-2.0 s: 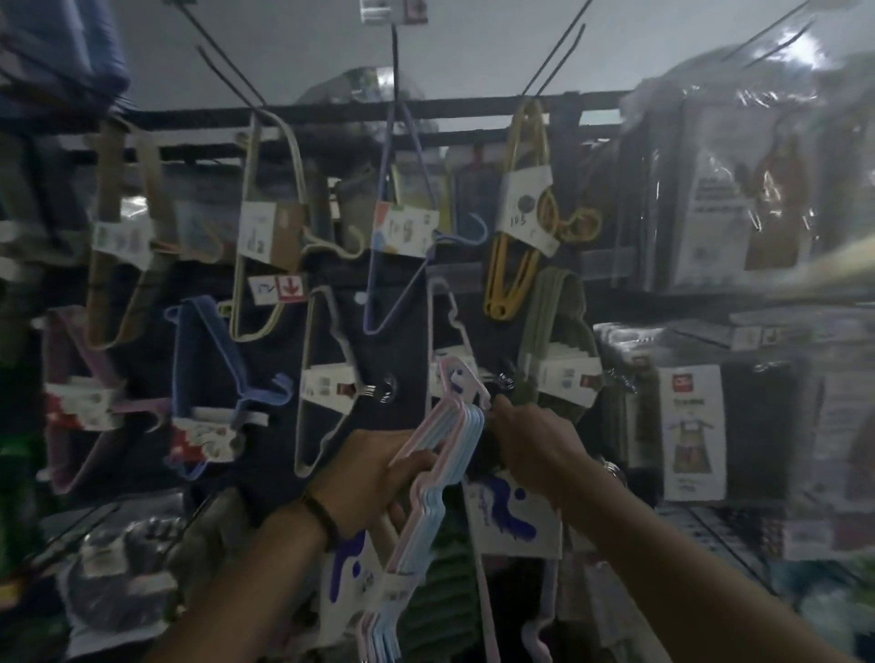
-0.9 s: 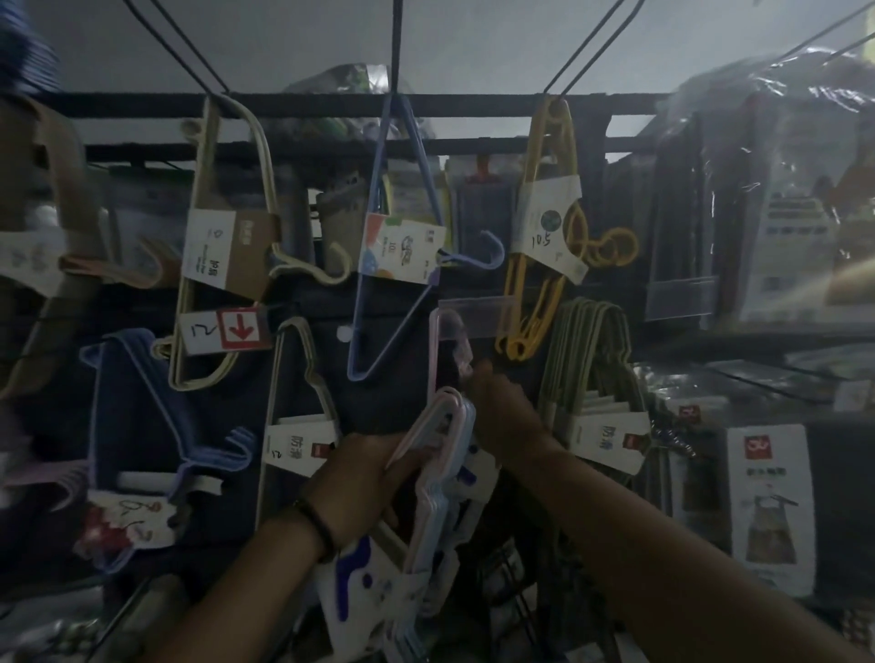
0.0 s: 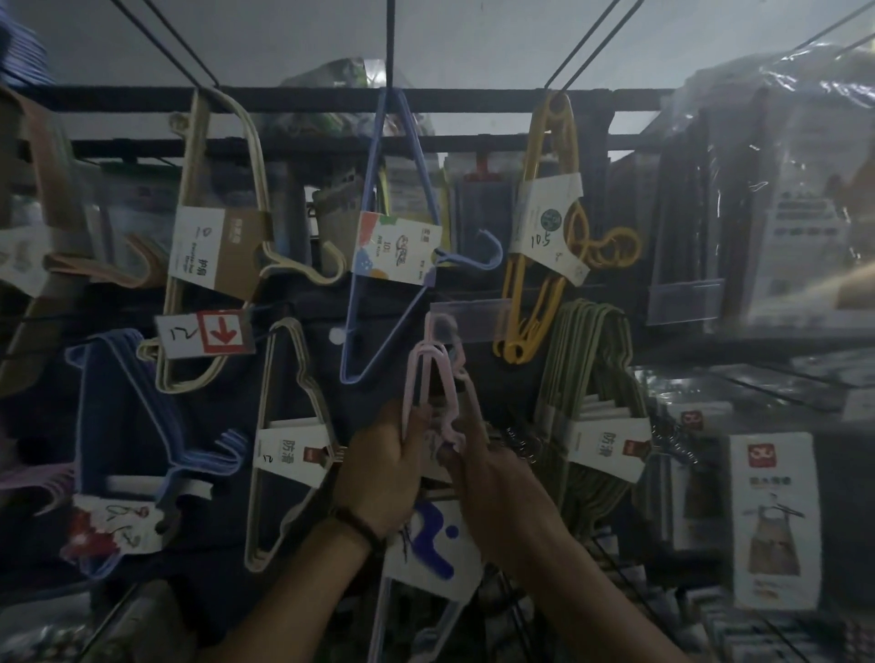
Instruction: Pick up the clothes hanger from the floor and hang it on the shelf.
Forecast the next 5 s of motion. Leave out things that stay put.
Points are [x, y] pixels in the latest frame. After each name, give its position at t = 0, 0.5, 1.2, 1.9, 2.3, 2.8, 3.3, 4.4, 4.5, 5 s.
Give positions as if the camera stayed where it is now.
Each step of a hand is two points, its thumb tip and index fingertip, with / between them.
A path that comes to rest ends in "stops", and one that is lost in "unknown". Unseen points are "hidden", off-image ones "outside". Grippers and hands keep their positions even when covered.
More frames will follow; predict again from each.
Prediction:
pastel pink and blue wire hanger pack: [431, 519] [477, 493] [455, 456] [455, 464] hidden hidden hidden hidden hidden hidden
left hand: [421, 405]/[429, 417] [455, 465]/[441, 401] [440, 485]/[446, 424] outside unknown
right hand: [443, 463]/[442, 427] [504, 416]/[500, 409] [476, 406]/[486, 391] outside unknown

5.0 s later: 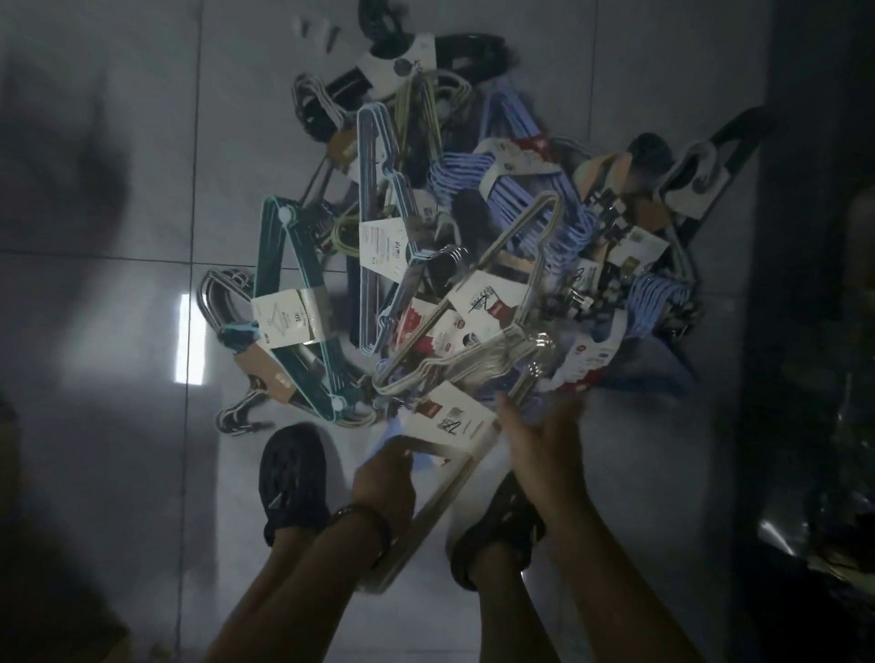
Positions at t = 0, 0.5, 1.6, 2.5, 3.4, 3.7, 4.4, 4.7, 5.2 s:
beige wire hanger pack: [451, 428] [425, 430] [407, 480] [412, 412] [394, 427] hidden hidden hidden hidden
beige wire hanger pack: [483, 301] [480, 307] [483, 325] [459, 356] [425, 372] [420, 415] [421, 412] [424, 398] hidden
left hand: [403, 459]/[411, 447] [377, 460]/[380, 433] [355, 503]/[364, 465] [385, 401]/[385, 410] [340, 420]/[356, 419] [350, 455]/[388, 446] [410, 448]/[416, 442] [363, 421]/[357, 415] unknown
right hand: [500, 392]/[535, 387] [523, 342]/[536, 365] [513, 365]/[500, 391] [435, 414]/[446, 426] [439, 368]/[447, 347] [409, 392]/[416, 386] [375, 420]/[403, 391] [395, 380]/[420, 381] unknown

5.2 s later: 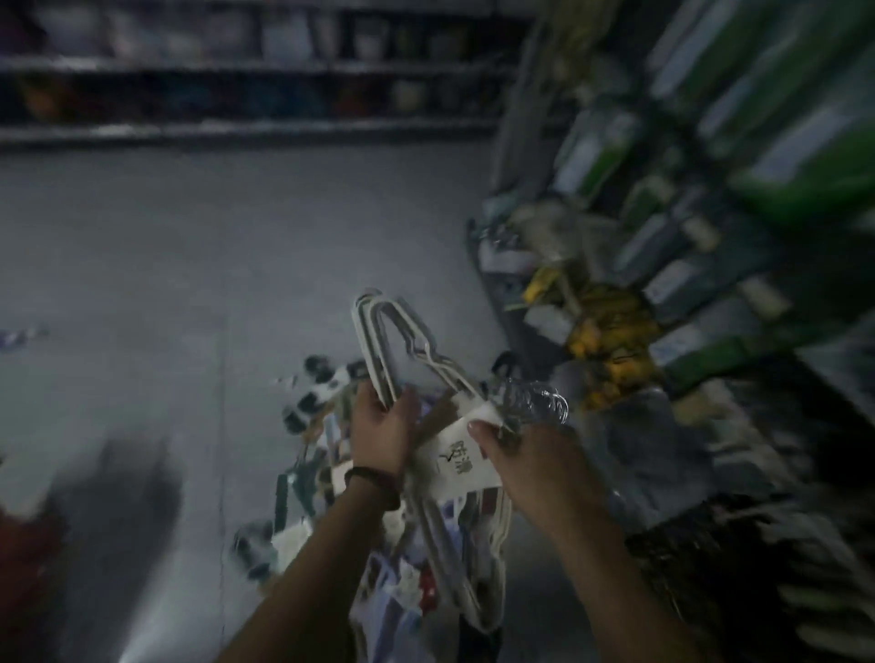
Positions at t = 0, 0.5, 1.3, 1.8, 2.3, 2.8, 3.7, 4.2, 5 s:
beige wire hanger pack: [448, 454] outside hidden hidden hidden hidden hidden hidden hidden
left hand: [411, 397]/[406, 390] outside unknown
right hand: [470, 418]/[506, 465] outside unknown

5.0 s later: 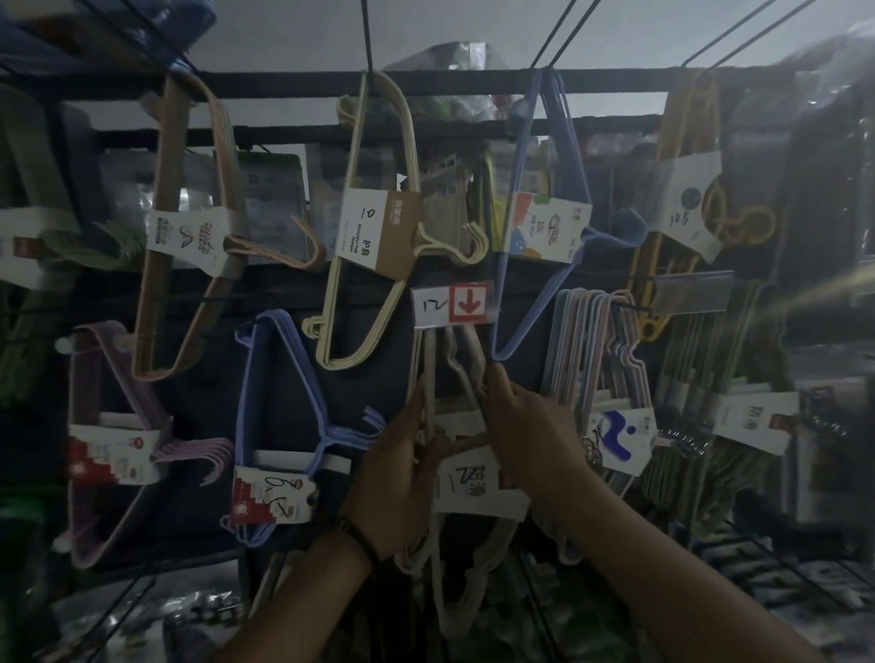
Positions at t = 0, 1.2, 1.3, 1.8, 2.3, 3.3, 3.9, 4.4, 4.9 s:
beige wire hanger pack: [472, 478] [441, 427] stops
left hand: [452, 432]/[439, 375] [399, 516]/[395, 498] [382, 600]/[380, 589] unknown
right hand: [488, 410]/[488, 373] [455, 441]/[475, 417] [428, 498]/[436, 478] unknown

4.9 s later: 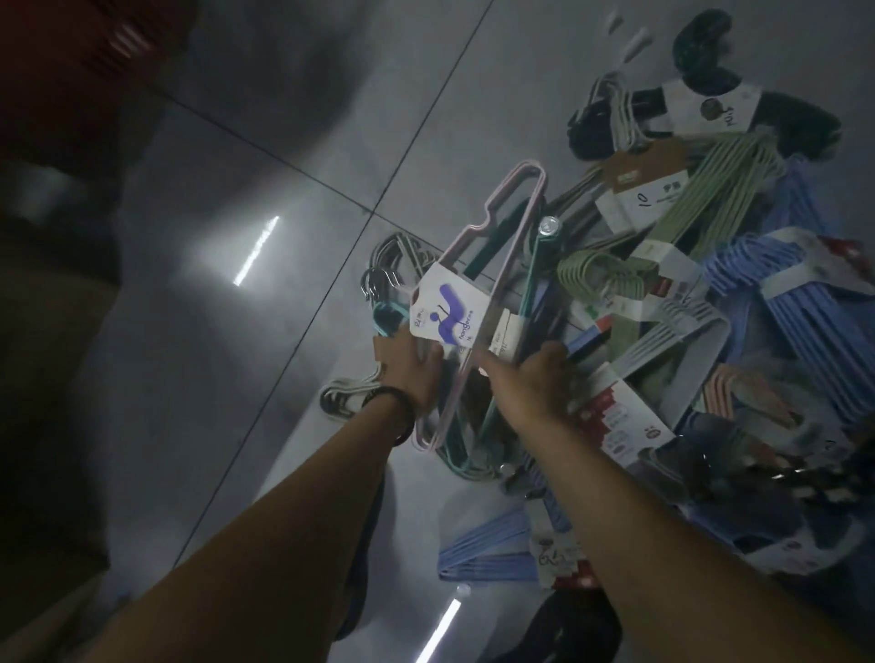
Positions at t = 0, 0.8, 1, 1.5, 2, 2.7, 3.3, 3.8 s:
pastel pink and blue wire hanger pack: [455, 309] [498, 330] [538, 333] [591, 264] outside hidden hidden hidden
teal plastic hanger pack: [503, 335] [551, 318] [589, 307] [544, 288] [761, 493] hidden hidden hidden
left hand: [440, 341]/[433, 338] [479, 358]/[495, 361] [470, 336]/[483, 348] [438, 339]/[438, 358] outside/[746, 421] unknown
right hand: [475, 352]/[534, 349] [481, 373]/[530, 329] [515, 374]/[574, 326] [555, 292]/[556, 275] outside/[800, 479] unknown

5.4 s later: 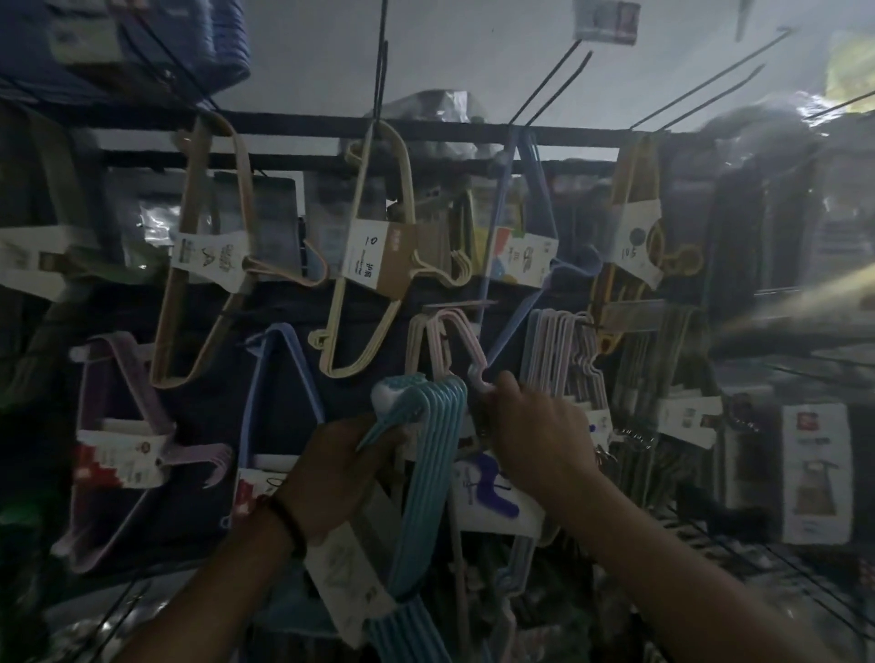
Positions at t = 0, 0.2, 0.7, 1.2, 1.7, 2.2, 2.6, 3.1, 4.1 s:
pastel pink and blue wire hanger pack: [492, 492] [486, 482] [507, 482] [637, 510] [670, 482] [652, 450] [620, 450] [611, 426] hidden
teal plastic hanger pack: [390, 540] [396, 534] [421, 520] [528, 537] [604, 505] [586, 505] [577, 503] [523, 512] outside
left hand: [403, 424]/[391, 460] [410, 413]/[408, 444] [424, 418]/[427, 446] [552, 451]/[549, 465] [617, 418]/[612, 431] [588, 429]/[599, 404] [573, 412]/[589, 419] [484, 409]/[494, 432] outside
right hand: [486, 410]/[496, 398] [484, 415]/[491, 390] [502, 413]/[507, 392] [633, 442]/[641, 433] [650, 422]/[655, 395] [652, 398]/[658, 381] [620, 406]/[628, 387] [591, 374]/[597, 371] [21, 435]/[34, 394]

